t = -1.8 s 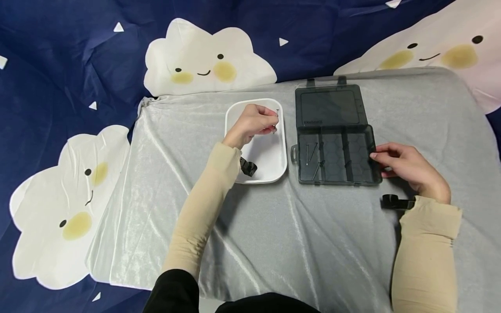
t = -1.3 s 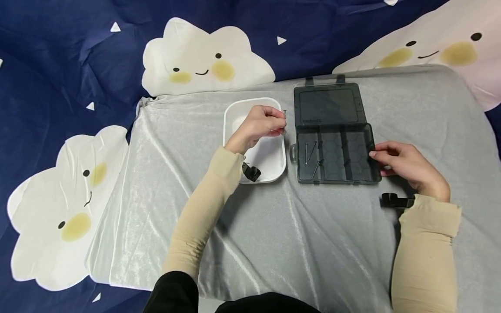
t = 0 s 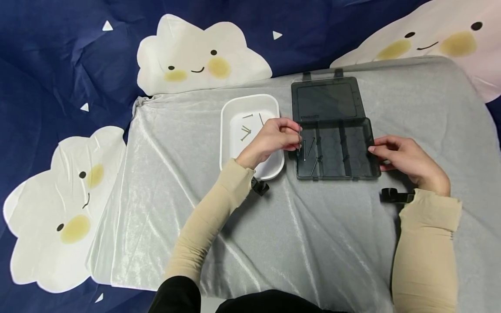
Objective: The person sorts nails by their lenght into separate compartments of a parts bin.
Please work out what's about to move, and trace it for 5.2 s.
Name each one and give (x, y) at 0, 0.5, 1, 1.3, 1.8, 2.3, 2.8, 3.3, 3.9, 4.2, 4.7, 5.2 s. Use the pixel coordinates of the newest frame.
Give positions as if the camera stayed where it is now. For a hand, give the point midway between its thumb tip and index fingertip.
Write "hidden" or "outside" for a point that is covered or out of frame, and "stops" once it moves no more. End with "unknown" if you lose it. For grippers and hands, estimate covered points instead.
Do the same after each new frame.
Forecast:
long silver nail: (300, 136) (302, 141) (303, 143) (304, 145) (304, 147) (304, 147) (302, 151) stops
left hand: (306, 137) (309, 139) (311, 140) (310, 142) (309, 145) (310, 146) (300, 137) (274, 105) (266, 115) (264, 120) (267, 123) (268, 127)

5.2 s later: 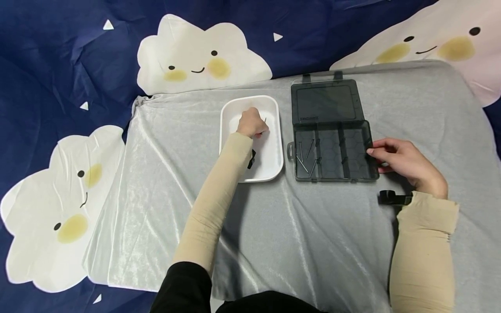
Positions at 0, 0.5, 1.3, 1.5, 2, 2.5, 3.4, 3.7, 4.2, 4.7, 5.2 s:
long silver nail: (265, 123) (265, 124) (265, 122) (265, 119) (270, 112) (274, 110) (291, 116) (296, 118) (302, 122) (307, 127) (307, 129)
left hand: (268, 128) (269, 132) (268, 131) (268, 129) (275, 120) (281, 118) (299, 121) (302, 123) (308, 126) (313, 132) (313, 135)

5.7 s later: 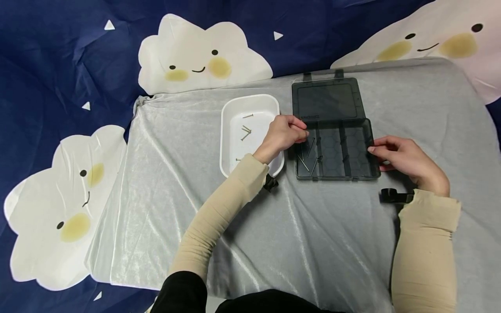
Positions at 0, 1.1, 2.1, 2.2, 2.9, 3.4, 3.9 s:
long silver nail: (307, 133) (305, 144) stops
left hand: (313, 132) (303, 138) (255, 99) (258, 100) (256, 117) stops

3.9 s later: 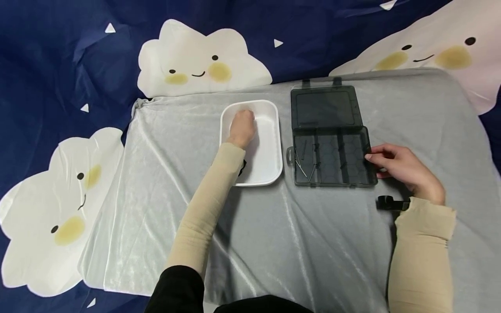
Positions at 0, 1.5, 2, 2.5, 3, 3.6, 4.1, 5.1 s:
short brass nail: hidden (262, 117) (281, 121) (303, 127) (318, 130) (324, 139) (324, 144) (335, 145)
left hand: (257, 123) (269, 118) (289, 121) (310, 124) (324, 127) (329, 136) (327, 138) (309, 148)

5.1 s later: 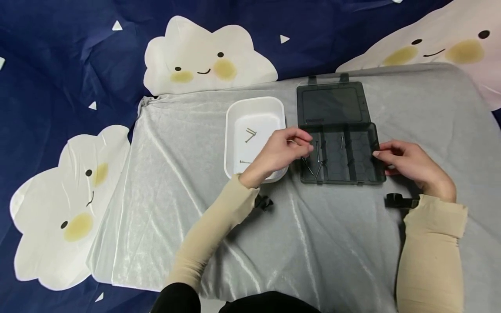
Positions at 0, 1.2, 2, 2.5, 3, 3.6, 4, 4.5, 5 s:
short brass nail: (245, 162) hidden hidden hidden hidden hidden (258, 151) (266, 147) (277, 146)
left hand: (316, 145) (251, 159) (253, 158) (252, 159) (255, 159) (260, 158) (264, 153) (271, 149) (282, 148)

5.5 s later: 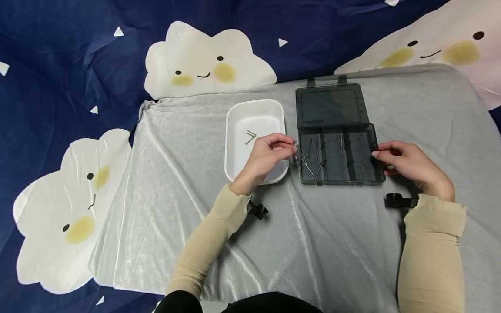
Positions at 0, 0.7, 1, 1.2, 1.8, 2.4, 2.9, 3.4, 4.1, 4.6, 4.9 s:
short brass nail: (294, 146) (324, 149) (331, 152) (334, 155) (334, 160) (342, 164) stops
left hand: (301, 148) (331, 151) (337, 154) (340, 158) (340, 163) (339, 166) (340, 167) (296, 123) (264, 119) (256, 129) (256, 131)

